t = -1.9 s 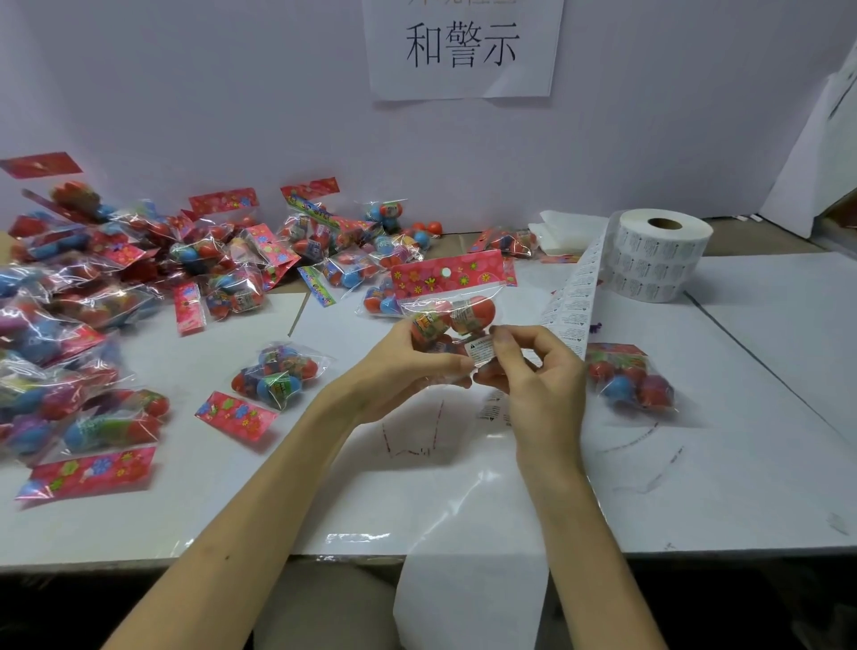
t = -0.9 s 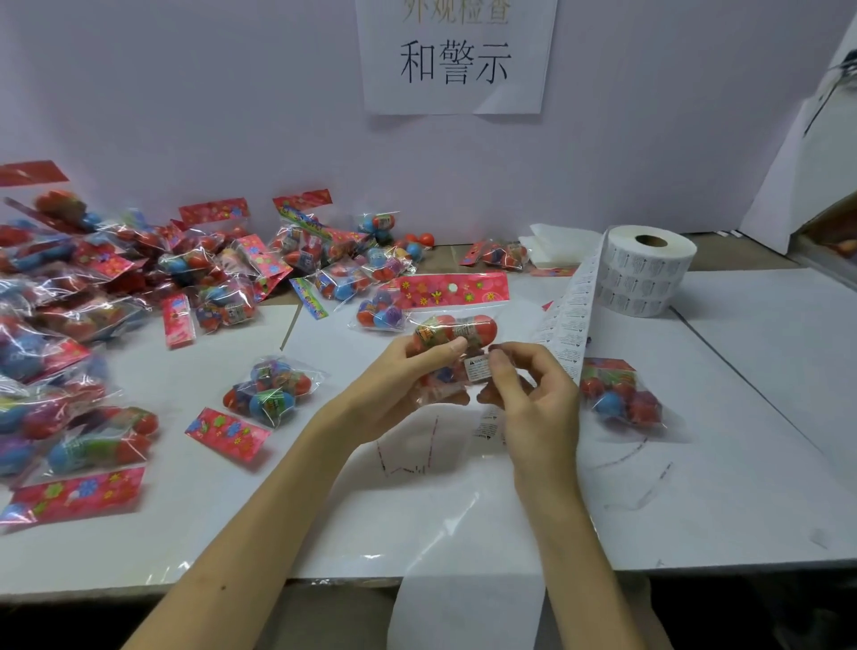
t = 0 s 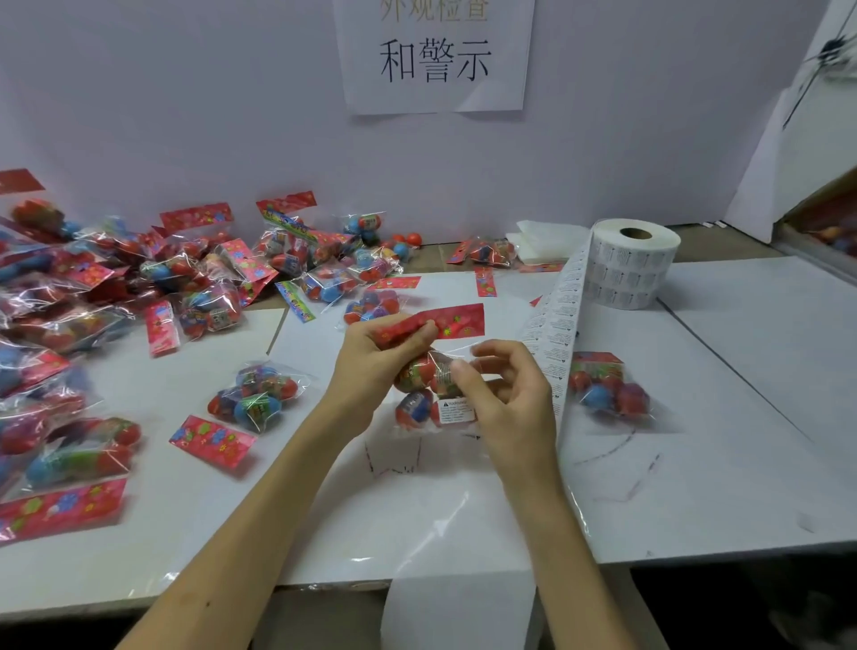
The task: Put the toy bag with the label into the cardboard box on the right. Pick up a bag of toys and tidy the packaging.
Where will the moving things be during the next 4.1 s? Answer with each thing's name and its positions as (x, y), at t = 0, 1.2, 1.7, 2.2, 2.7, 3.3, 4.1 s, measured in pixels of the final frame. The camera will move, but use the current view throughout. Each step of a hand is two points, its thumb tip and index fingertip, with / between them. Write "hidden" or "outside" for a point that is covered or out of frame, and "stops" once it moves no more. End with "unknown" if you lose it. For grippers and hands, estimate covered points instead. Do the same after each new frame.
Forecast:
clear bag of toy eggs with red header: (433, 373) (571, 277) hidden hidden hidden hidden hidden
clear bag of purple, blue and red toy eggs with red header: (374, 304) (374, 304) (374, 304) (374, 304) (374, 304) (374, 304) (451, 436)
bunch of bagged toy eggs: (321, 259) (321, 259) (321, 259) (321, 259) (314, 260) (333, 267) (420, 341)
right hand: (455, 358)/(472, 348) (594, 261)/(596, 255) (696, 256)/(679, 253) (441, 258)/(453, 238) (346, 288)/(350, 215) (351, 292)/(341, 247) (441, 358)/(423, 318)

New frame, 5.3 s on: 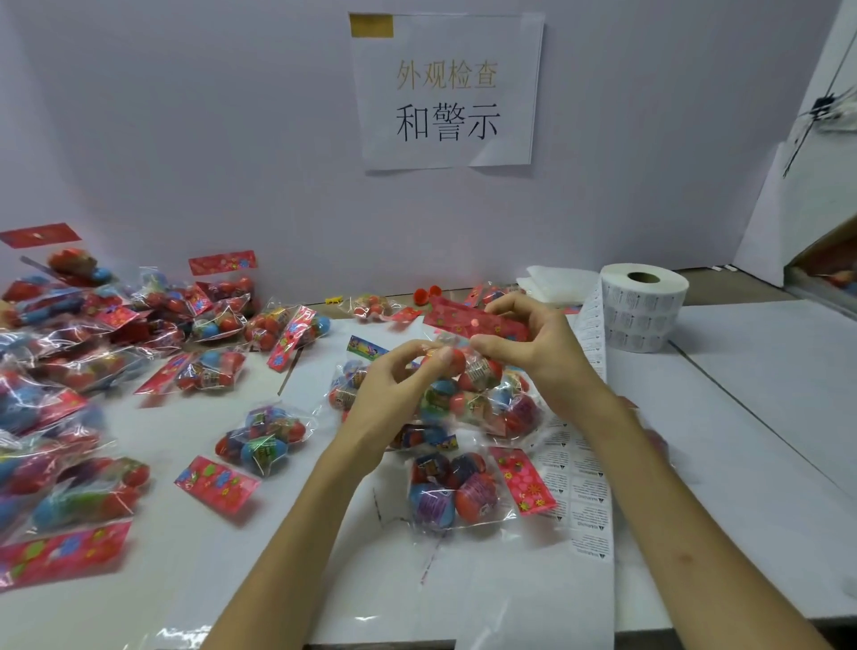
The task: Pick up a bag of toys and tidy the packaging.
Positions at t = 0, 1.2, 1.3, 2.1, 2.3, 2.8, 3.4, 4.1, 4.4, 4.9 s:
clear bag of red, orange and blue toy eggs with red header: (469, 362) (445, 359) (446, 360) (447, 370) (456, 371) (505, 334) (516, 330) (480, 411) stops
clear bag of purple, blue and red toy eggs with red header: (459, 488) (459, 488) (459, 488) (459, 488) (459, 488) (459, 488) (437, 431) (411, 420) (393, 413) (393, 413)
long white label sheet strip: (573, 489) (573, 489) (573, 489) (573, 489) (573, 489) (573, 489) (573, 489) (573, 489) (573, 489) (541, 427)
small white printed label: hidden hidden hidden hidden hidden (588, 543) (588, 543) (588, 543) (588, 543) (551, 431)
left hand: (459, 346)/(461, 355) (449, 381)/(440, 355) (455, 384)/(444, 355) (462, 362)/(457, 355) (468, 380)/(456, 358) (502, 458)/(464, 340) (453, 397)/(465, 382) (470, 387)/(472, 389) (501, 414)/(497, 424) (496, 368)/(489, 414)
right hand: (469, 344)/(481, 322) (458, 341)/(452, 338) (461, 344)/(458, 340) (456, 350)/(461, 348) (460, 351)/(466, 349) (518, 311)/(524, 314) (531, 310)/(535, 313) (520, 317)/(526, 305) (617, 457)/(626, 440) (557, 431)/(545, 401)

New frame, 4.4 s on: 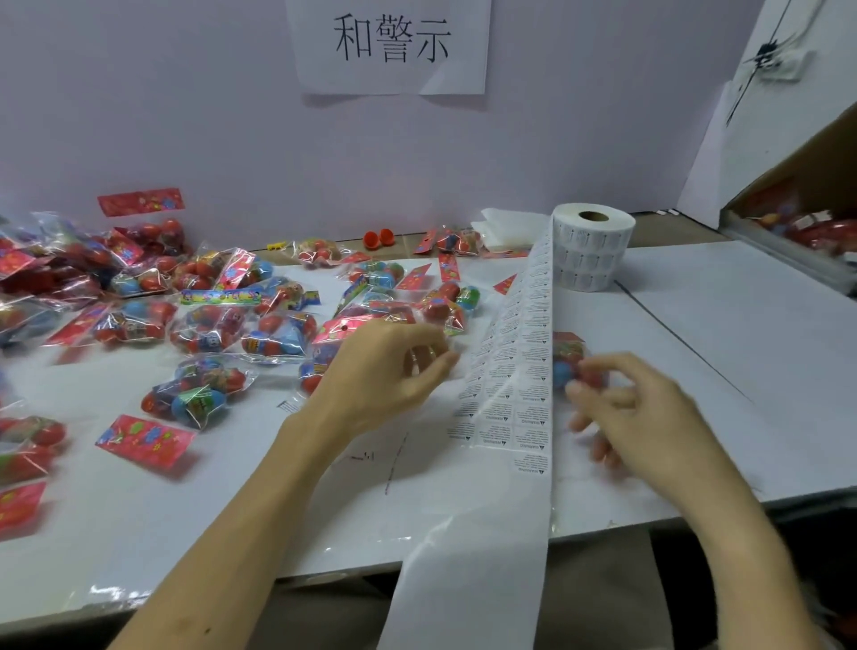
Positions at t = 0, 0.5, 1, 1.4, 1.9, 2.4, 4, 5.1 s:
long white label sheet strip: (506, 411) (489, 352) (466, 314) (459, 310) (471, 321) (495, 341) (516, 406) (516, 406)
small white printed label: (529, 464) (498, 356) (495, 324) (491, 322) (487, 337) (535, 318) (476, 340) (475, 286)
left hand: (452, 350)/(448, 360) (445, 300)/(439, 350) (461, 361)/(461, 277) (454, 355)/(459, 264) (462, 384)/(479, 278) (468, 404)/(498, 299) (457, 322)/(511, 382) (398, 265)/(450, 254)
right hand: (562, 385)/(571, 368) (504, 359)/(492, 327) (502, 336)/(504, 324) (465, 352)/(484, 318) (476, 344)/(494, 353) (535, 308)/(536, 333) (482, 323)/(493, 300) (508, 316)/(496, 322)

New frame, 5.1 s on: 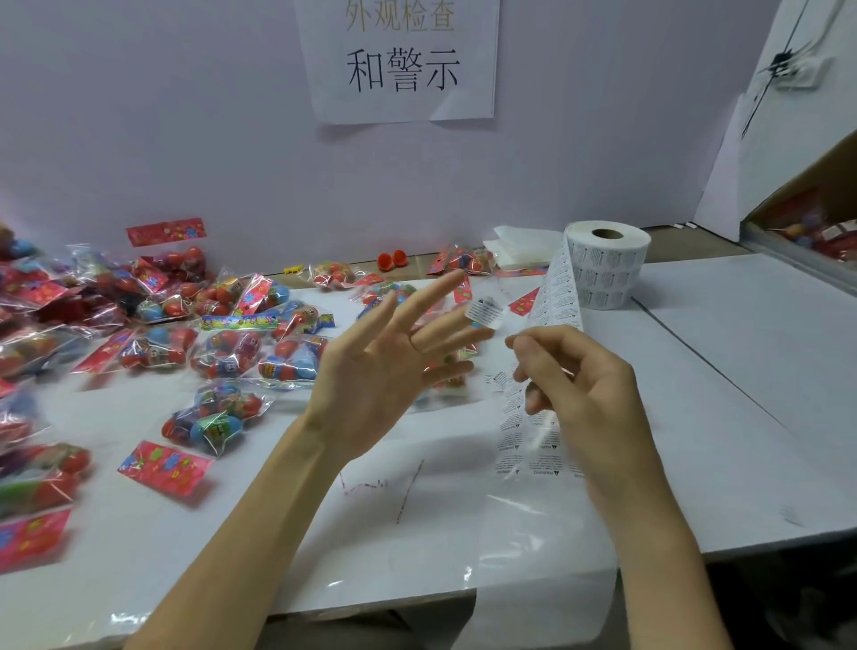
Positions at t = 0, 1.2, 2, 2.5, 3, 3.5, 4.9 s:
clear bag of red, orange and blue toy eggs with red header: (445, 373) (445, 373) (445, 373) (445, 373) (434, 369) (434, 345) (461, 343)
small white printed label: (485, 312) (506, 349) (493, 370) (504, 349) (530, 330) (526, 328) (538, 321)
left hand: (408, 293)/(460, 280) (469, 356)/(492, 357) (475, 369)/(483, 367) (469, 353)/(493, 343) (446, 363)/(446, 325) (432, 356)/(438, 325) (437, 311)/(454, 330)
right hand: (519, 343)/(507, 348) (509, 364)/(518, 356) (490, 375)/(495, 332) (500, 349)/(496, 350) (538, 334)/(539, 344) (534, 349)/(530, 344) (504, 358)/(540, 305)

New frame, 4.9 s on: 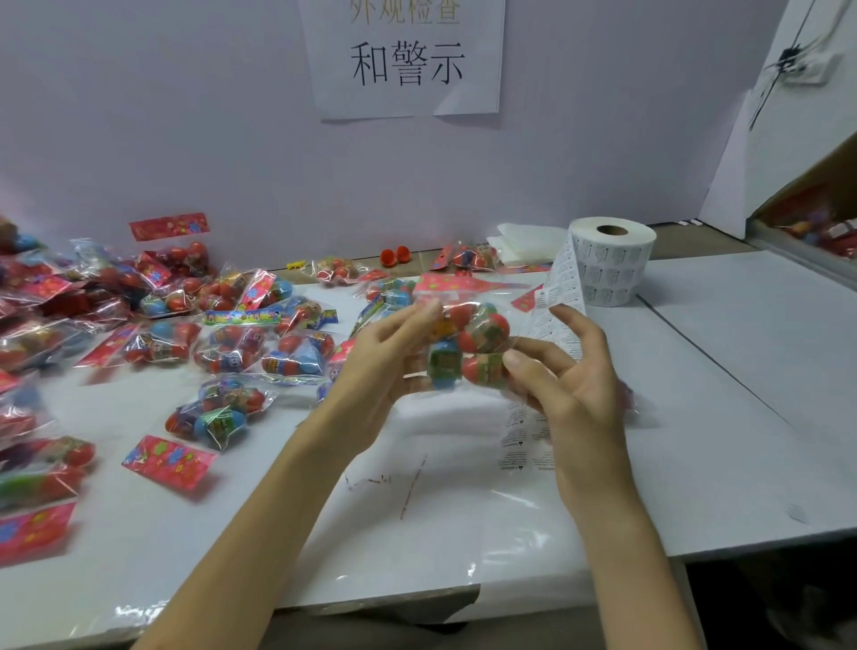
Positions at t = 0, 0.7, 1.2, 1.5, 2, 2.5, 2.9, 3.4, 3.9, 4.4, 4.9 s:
clear bag of red, orange and blue toy eggs with red header: (466, 338) (473, 372) (426, 322) (434, 316) (437, 315) (440, 316) (443, 318) (452, 340) (442, 337) (439, 335) (450, 342)
small white printed label: (544, 316) (542, 320) (503, 316) (490, 346) (498, 343) (497, 346) (493, 341) (487, 367) (483, 360) (486, 362) (484, 372)
left hand: (441, 306)/(458, 325) (478, 337)/(472, 347) (446, 323)/(445, 318) (443, 318)/(456, 307) (463, 338)/(465, 319) (469, 342)/(470, 324) (461, 340)/(471, 317) (496, 369)/(487, 339) (469, 363)/(471, 335) (474, 363)/(467, 337) (482, 382)/(469, 344)
right hand: (509, 354)/(545, 300) (505, 362)/(546, 307) (520, 337)/(509, 324) (491, 348)/(489, 353) (502, 340)/(497, 349) (503, 345)/(496, 348) (495, 341)/(504, 359) (500, 345)/(502, 355) (488, 345)/(496, 345) (471, 371)/(486, 342) (497, 349)/(494, 367)

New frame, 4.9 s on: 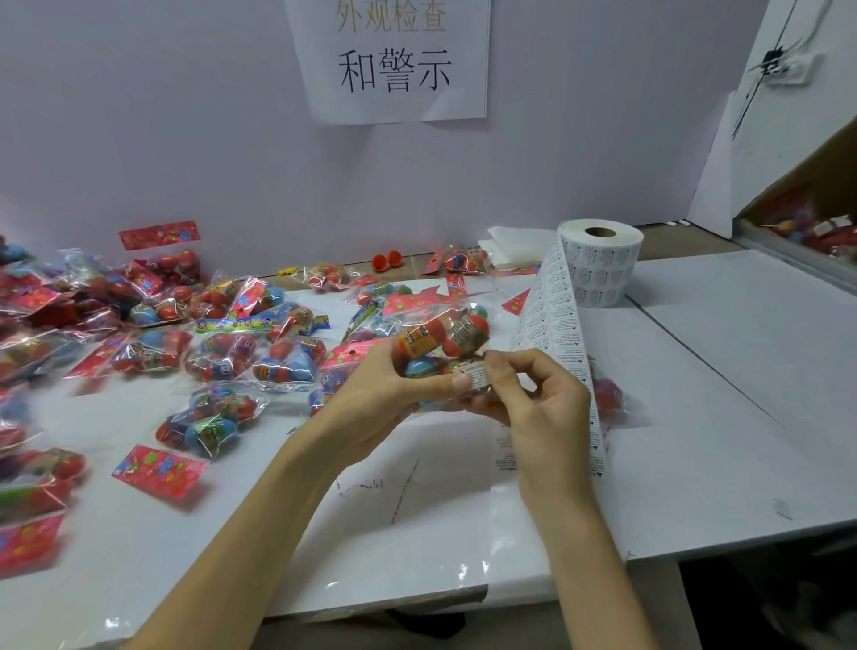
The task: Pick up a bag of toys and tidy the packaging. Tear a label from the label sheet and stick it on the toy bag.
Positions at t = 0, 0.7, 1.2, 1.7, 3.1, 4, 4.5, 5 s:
clear bag of red, orange and blue toy eggs with red header: (439, 346) (438, 349) (456, 379) (472, 379) outside hidden hidden hidden
clear bag of purple, blue and red toy eggs with red header: (335, 379) (335, 379) (335, 379) (335, 379) (335, 379) (374, 341) (395, 341) (402, 345)
small white printed label: (473, 375) (468, 375) (480, 421) (489, 440) hidden hidden hidden hidden
left hand: (471, 385)/(459, 347) (457, 353)/(453, 341) (475, 403)/(476, 371) (488, 375)/(489, 381) (413, 320)/(414, 312) (377, 301)/(363, 301) (352, 278)/(336, 277) (392, 315)/(400, 330)
right hand: (485, 352)/(482, 370) (483, 352)/(483, 347) (484, 347)/(481, 354) (490, 350)/(491, 366) (712, 256)/(713, 245) (417, 325)/(413, 324) (406, 339)/(400, 327) (418, 326)/(413, 322)

